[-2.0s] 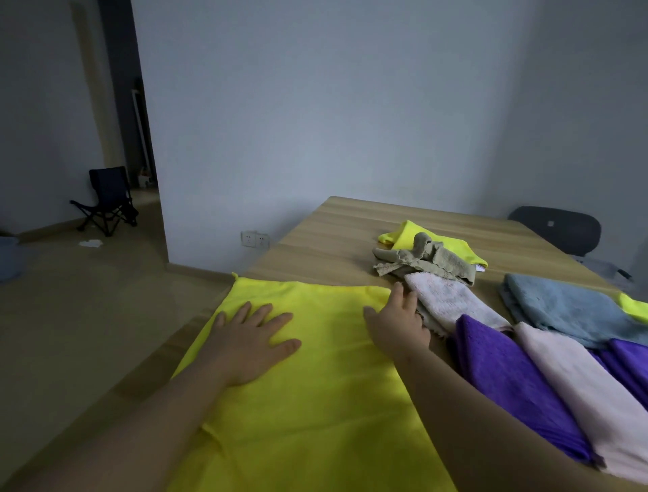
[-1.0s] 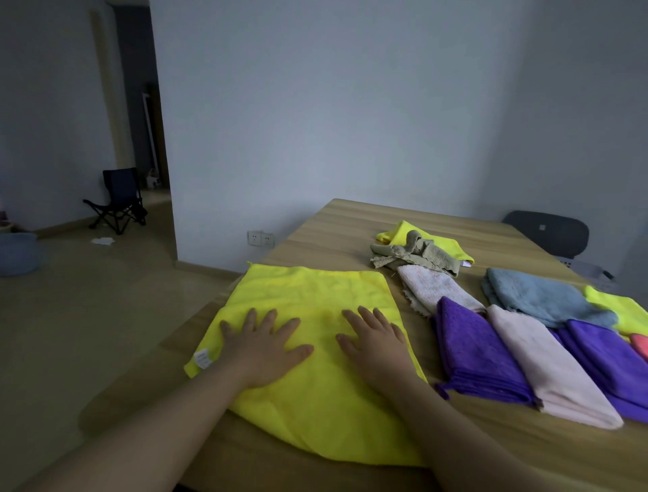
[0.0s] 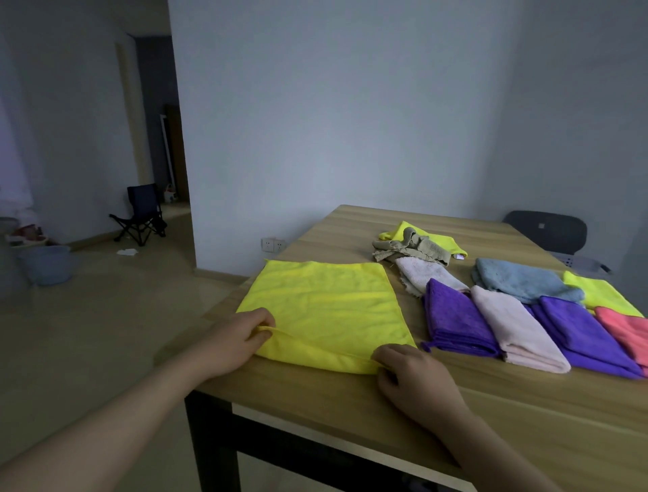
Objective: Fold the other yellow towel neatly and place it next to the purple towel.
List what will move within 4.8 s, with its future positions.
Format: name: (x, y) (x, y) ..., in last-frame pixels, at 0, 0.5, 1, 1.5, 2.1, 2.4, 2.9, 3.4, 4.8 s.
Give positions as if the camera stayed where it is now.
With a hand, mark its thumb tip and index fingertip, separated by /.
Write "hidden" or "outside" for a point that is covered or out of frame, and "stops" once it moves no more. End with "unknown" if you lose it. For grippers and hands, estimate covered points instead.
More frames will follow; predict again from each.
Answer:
yellow towel: (324, 312) (323, 329) (328, 304) (327, 309) (328, 312) (328, 311) (330, 309) (333, 307) (335, 303)
left hand: (271, 331)/(275, 334) (266, 304)/(267, 303) (257, 260)/(264, 257) (275, 274)/(277, 272) (269, 264)/(275, 261) (267, 266)/(271, 265) (279, 258)/(284, 251) (303, 288)/(291, 278) (340, 312)/(337, 294)
right hand: (375, 365)/(363, 351) (401, 369)/(398, 368) (407, 280)/(404, 272) (382, 292)/(386, 281) (394, 276)/(392, 283) (399, 276)/(395, 282) (386, 270)/(387, 254) (350, 304)/(360, 292) (394, 313)/(405, 316)

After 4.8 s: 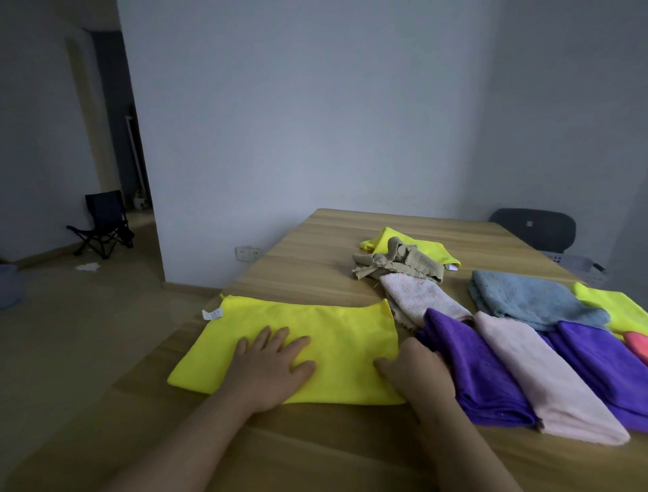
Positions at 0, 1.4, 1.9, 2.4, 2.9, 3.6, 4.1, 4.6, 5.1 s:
yellow towel: (304, 347) (308, 351) (271, 339) (324, 333) (324, 338) (333, 372) (330, 368) (337, 363) (337, 363)
left hand: (311, 359)/(308, 331) (332, 319)/(340, 292) (243, 338)/(252, 315) (308, 325)/(300, 307) (285, 335)/(293, 322) (315, 318)/(312, 311) (306, 330)/(323, 311) (325, 352)/(329, 327) (310, 380)/(318, 348)
right hand: (380, 357)/(395, 358) (391, 318)/(385, 315) (344, 330)/(344, 320) (344, 371)/(352, 320) (372, 354)/(359, 351) (362, 348)/(367, 350) (362, 350)/(364, 348) (336, 367)/(344, 339) (335, 405)/(342, 358)

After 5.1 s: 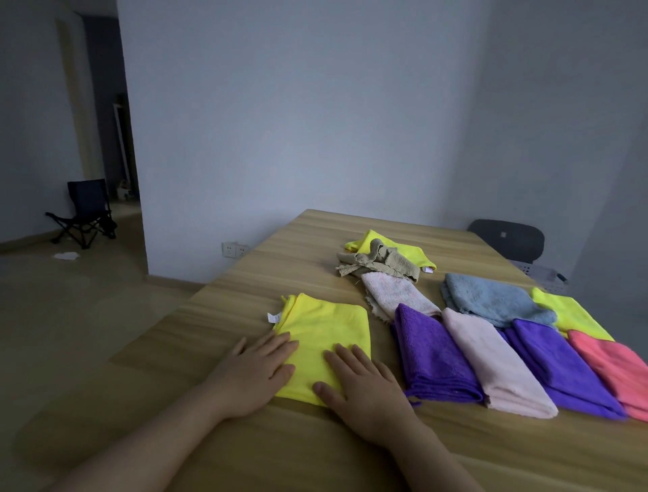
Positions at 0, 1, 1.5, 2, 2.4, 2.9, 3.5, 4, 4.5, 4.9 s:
yellow towel: (319, 345) (314, 353) (304, 378) (314, 340) (316, 351) (319, 356) (319, 356) (343, 343) (365, 327) (366, 327)
white towel with pink speckles: (397, 294) (397, 294) (397, 294) (397, 294) (397, 294) (397, 294) (397, 294) (397, 294) (396, 288) (421, 292)
left hand: (293, 361)/(302, 334) (268, 363)/(283, 350) unknown
right hand: (315, 382)/(323, 343) (322, 411)/(334, 350) (331, 409)/(329, 368) (346, 345)/(348, 366) (359, 342)/(366, 345) (365, 358)/(350, 329) (329, 353)/(333, 330) (410, 366)/(414, 366) (410, 288)/(396, 279) (395, 293)/(398, 296)

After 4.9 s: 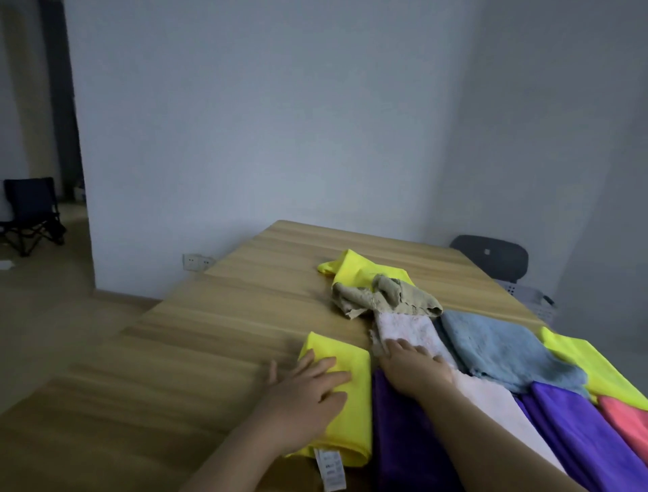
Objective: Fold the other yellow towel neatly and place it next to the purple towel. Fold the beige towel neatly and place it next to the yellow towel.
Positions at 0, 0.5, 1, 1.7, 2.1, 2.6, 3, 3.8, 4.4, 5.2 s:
beige floral towel: (388, 298) (388, 298) (388, 298) (444, 302) (437, 294) (422, 289) (351, 257) (13, 463) (90, 482) outside
left hand: (345, 385)/(356, 368) (352, 353)/(360, 328) (377, 310)/(373, 278) (401, 321)/(405, 321) (394, 264)/(374, 238) (368, 268)/(362, 263) (300, 215)/(294, 219) (137, 364)/(171, 360) (145, 381)/(193, 377) (91, 402)/(113, 355)
right hand: (378, 343)/(382, 342) (442, 339)/(438, 321) (444, 355)/(445, 349) (446, 359)/(448, 353) (445, 359)/(447, 353) (448, 357)/(448, 353) (406, 341)/(403, 319) (162, 401)/(190, 361) (129, 447)/(173, 381) (220, 442)/(221, 393)

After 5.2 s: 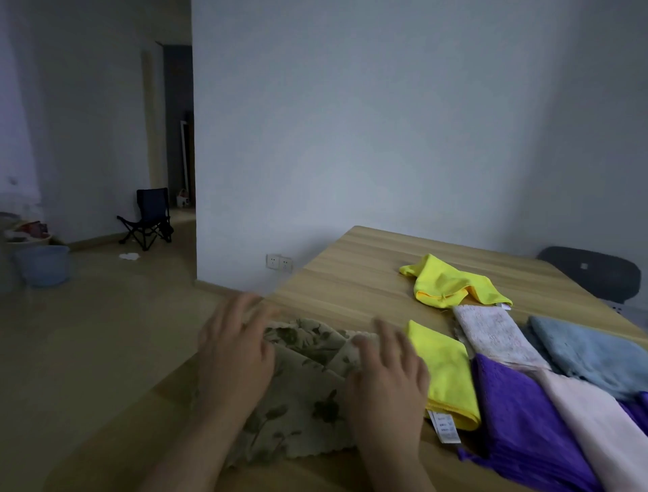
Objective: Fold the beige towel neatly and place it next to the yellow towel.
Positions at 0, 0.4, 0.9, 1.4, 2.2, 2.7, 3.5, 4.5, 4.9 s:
beige floral towel: (302, 391) (291, 404) (287, 402) (276, 401) (271, 389) (265, 397) (277, 446) (276, 434) (265, 470)
left hand: (264, 344)/(277, 314) (293, 351)/(297, 375) (294, 368)/(266, 327) (274, 318)/(263, 319) (298, 361)/(292, 351) (273, 397)/(284, 375) outside/(291, 450) (207, 479)/(211, 457) (171, 435)/(166, 449)
right hand: (351, 386)/(351, 350) (330, 373)/(330, 387) (325, 375)/(334, 395) (326, 369)/(334, 389) (315, 383)/(327, 360) (303, 395)/(308, 369) outside/(294, 486) (385, 442)/(382, 438) (392, 440)/(393, 474)

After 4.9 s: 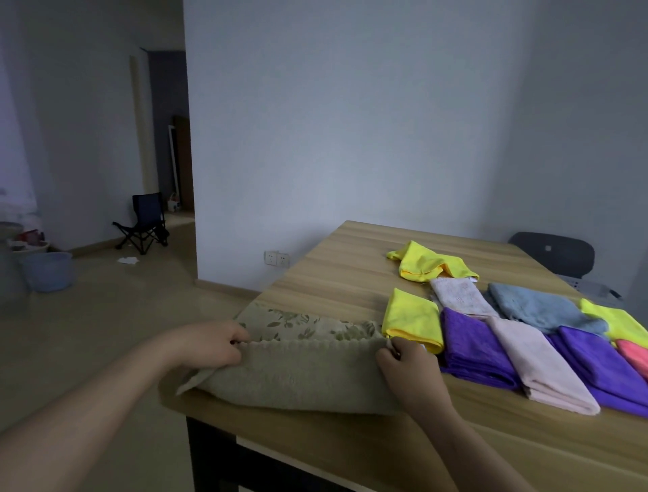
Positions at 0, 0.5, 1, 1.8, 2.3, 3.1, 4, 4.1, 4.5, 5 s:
beige floral towel: (304, 363) (310, 338) (300, 349) (294, 349) (298, 339) (309, 338) (437, 423) (461, 427) (473, 426) (502, 435)
left hand: (238, 354)/(236, 361) (254, 285)/(263, 288) (244, 300)/(235, 304) (247, 308)/(227, 303) (240, 297)/(232, 300) (278, 289)/(286, 269) (433, 395)/(434, 368) (426, 382)/(437, 362) (444, 394)/(444, 372) (424, 372)/(414, 342)
right hand: (381, 349)/(383, 367) (384, 308)/(378, 310) (361, 313)/(359, 320) (356, 320)/(361, 315) (366, 306)/(365, 312) (353, 315)/(359, 290) (478, 432)/(473, 399) (507, 436)/(500, 404) (476, 413)/(480, 388) (634, 454)/(645, 447)

